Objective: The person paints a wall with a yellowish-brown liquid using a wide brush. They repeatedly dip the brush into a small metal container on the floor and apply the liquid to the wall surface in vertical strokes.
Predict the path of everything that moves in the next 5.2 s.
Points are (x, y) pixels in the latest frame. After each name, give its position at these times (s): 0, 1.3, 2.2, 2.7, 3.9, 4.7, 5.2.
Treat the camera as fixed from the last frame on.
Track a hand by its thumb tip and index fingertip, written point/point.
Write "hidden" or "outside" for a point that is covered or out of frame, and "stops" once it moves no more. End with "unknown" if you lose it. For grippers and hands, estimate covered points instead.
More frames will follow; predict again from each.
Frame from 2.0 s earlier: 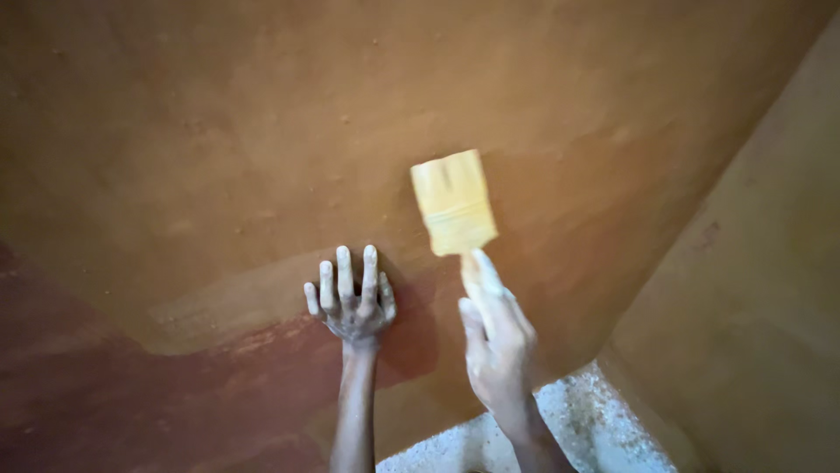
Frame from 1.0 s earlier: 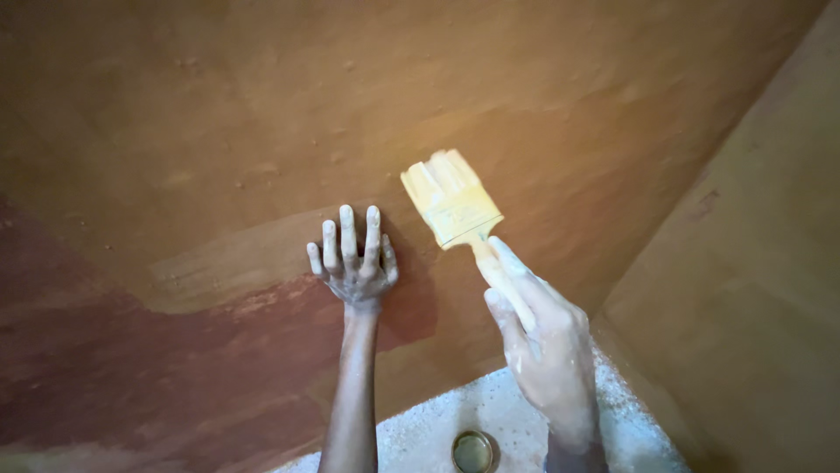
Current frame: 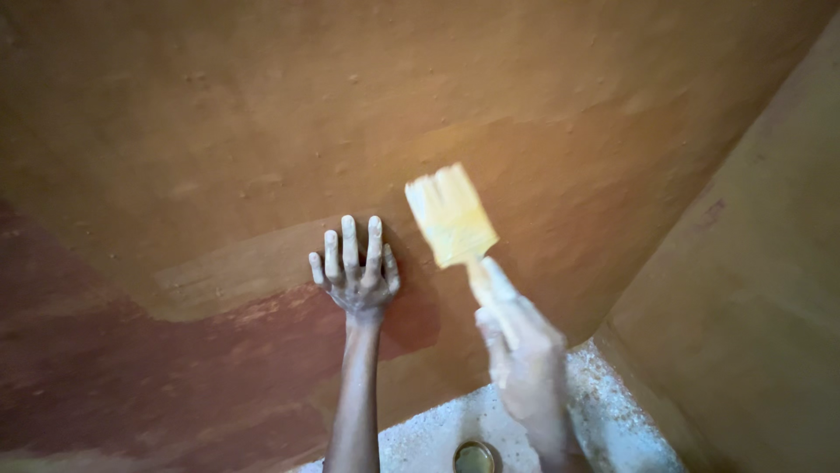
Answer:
wide paint brush coated in yellow: (463, 244) (450, 282) (468, 328) (452, 299) (447, 341) (452, 362) (453, 269)
left hand: (383, 242)/(375, 218) (384, 243)/(375, 220) (395, 284)/(385, 266) (398, 288)/(389, 270) (399, 287)/(391, 270) (401, 300)/(395, 283) (398, 303)/(392, 286)
right hand: (486, 319)/(480, 278) (476, 328)/(468, 288) (480, 386)/(477, 368) (480, 336)/(452, 336) (463, 375)/(447, 374) (467, 386)/(455, 389) (478, 328)/(453, 317)

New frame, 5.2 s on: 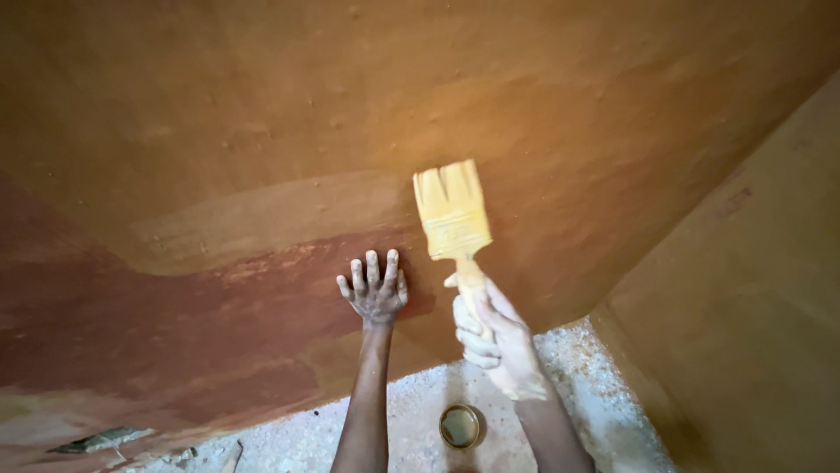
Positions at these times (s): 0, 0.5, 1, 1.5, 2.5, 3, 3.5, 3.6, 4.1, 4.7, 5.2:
wide paint brush coated in yellow: (459, 239) (451, 300) (454, 335) (467, 266) (451, 344) (441, 261) (449, 287) (455, 268) (441, 326) (445, 339) (453, 279)
right hand: (480, 303)/(454, 289) (468, 337)/(450, 333) (469, 353)/(451, 348) (486, 319)/(465, 309) (465, 364)/(451, 363) (461, 319)/(442, 307) (471, 336)/(450, 330) (476, 325)/(452, 314) (456, 354)/(441, 355) (455, 363)/(442, 363) (471, 334)/(450, 325)

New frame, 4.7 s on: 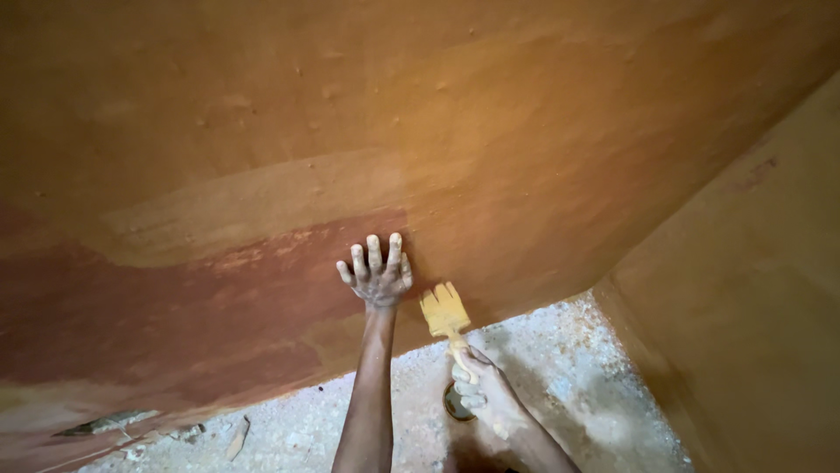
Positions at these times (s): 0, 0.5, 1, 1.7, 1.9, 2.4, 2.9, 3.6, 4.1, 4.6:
wide paint brush coated in yellow: (449, 323) (457, 263) (454, 271) (455, 277) (466, 240) (488, 386) (463, 390) (467, 396) (478, 417) (494, 424)
left hand: (402, 251)/(395, 233) (401, 254)/(394, 236) (400, 252)/(394, 234) (402, 253)/(397, 236) (401, 253)/(396, 236) (402, 263)/(397, 248) (426, 418)/(421, 418) (449, 436)/(443, 439) stops
right hand: (460, 348)/(446, 347) (477, 321)/(455, 311) (478, 328)/(456, 313) (479, 322)/(459, 318) (488, 300)/(461, 286) (505, 410)/(508, 387) (470, 392)/(470, 388) (467, 401)/(471, 405) (496, 421)/(491, 419) (515, 429)/(513, 429)

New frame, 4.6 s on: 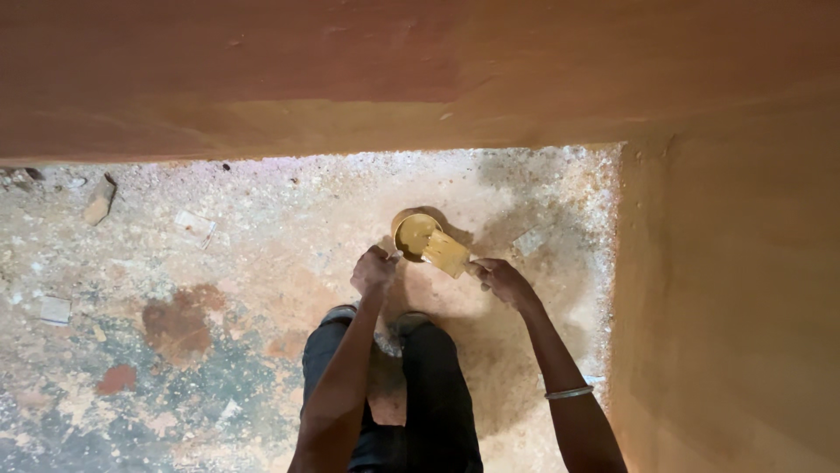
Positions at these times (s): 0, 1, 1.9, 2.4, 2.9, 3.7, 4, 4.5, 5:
wide paint brush coated in yellow: (453, 258) (444, 263) (440, 262) (435, 247) (438, 263) (442, 268) (434, 256) (443, 259) (487, 158)
left hand: (399, 255)/(384, 256) (398, 259)/(387, 258) (400, 257)/(385, 261) (401, 257)/(386, 260) (402, 257)/(386, 261) (403, 256)/(386, 262) (401, 261)/(387, 267) (383, 236)/(369, 226) (411, 194)/(405, 137)
right hand: (474, 270)/(470, 267) (465, 298)/(460, 276) (469, 287)/(462, 277) (452, 282)/(457, 259) (467, 301)/(466, 279) (468, 312)/(463, 287) (454, 283)/(453, 270) (457, 292)/(452, 292) (488, 222)/(468, 222)

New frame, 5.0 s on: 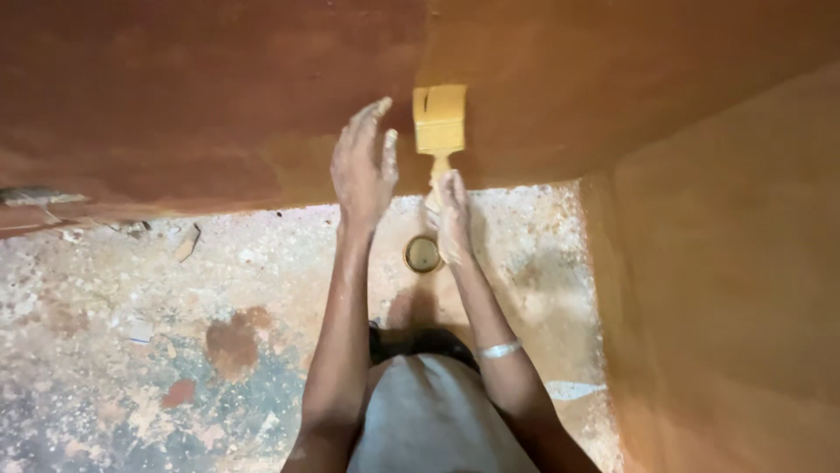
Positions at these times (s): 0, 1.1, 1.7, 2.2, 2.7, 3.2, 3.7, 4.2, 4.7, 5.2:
wide paint brush coated in yellow: (440, 137) (428, 131) (464, 81) (422, 178) (482, 35) (423, 155) (469, 28) (424, 139) (486, 7) (430, 139)
left hand: (388, 136)/(383, 104) (380, 119)/(374, 83) (377, 119)/(368, 84) (379, 111)/(371, 74) (380, 105)/(370, 67) (378, 109)/(366, 70) (380, 113)/(368, 69) (378, 106)/(366, 63) (383, 81)/(367, 32) (388, 78)/(370, 34)
right hand: (445, 177)/(434, 183) (436, 173)/(426, 175) (480, 156)/(458, 161) (424, 192)/(421, 203) (491, 121)/(465, 123) (428, 172)/(422, 184) (481, 101)/(454, 108) (432, 160)/(425, 166) (499, 83)/(473, 88) (436, 157)/(431, 168)

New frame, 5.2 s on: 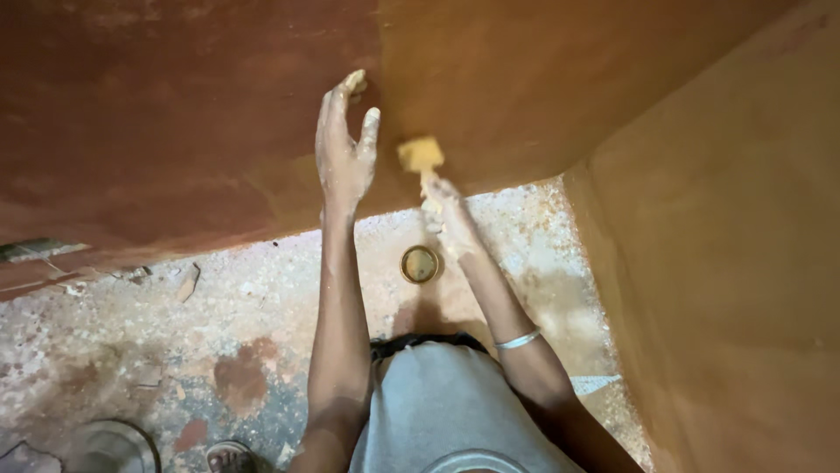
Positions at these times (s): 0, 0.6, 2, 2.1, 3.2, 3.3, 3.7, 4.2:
wide paint brush coated in yellow: (423, 160) (432, 152) (418, 138) (438, 93) (474, 34) (442, 62) (416, 179) (434, 37)
left hand: (377, 108)/(357, 75) (371, 130)/(358, 97) (370, 132)/(358, 99) (369, 129)/(357, 98) (369, 118)/(355, 83) (369, 117)/(355, 80) (369, 111)/(353, 86) (369, 112)/(352, 88)
right hand: (430, 176)/(427, 186) (440, 188)/(433, 195) (430, 168)/(425, 175) (460, 158)/(458, 145) (489, 111)/(478, 87) (454, 119)/(438, 120) (415, 191)/(417, 199) (449, 113)/(434, 102)

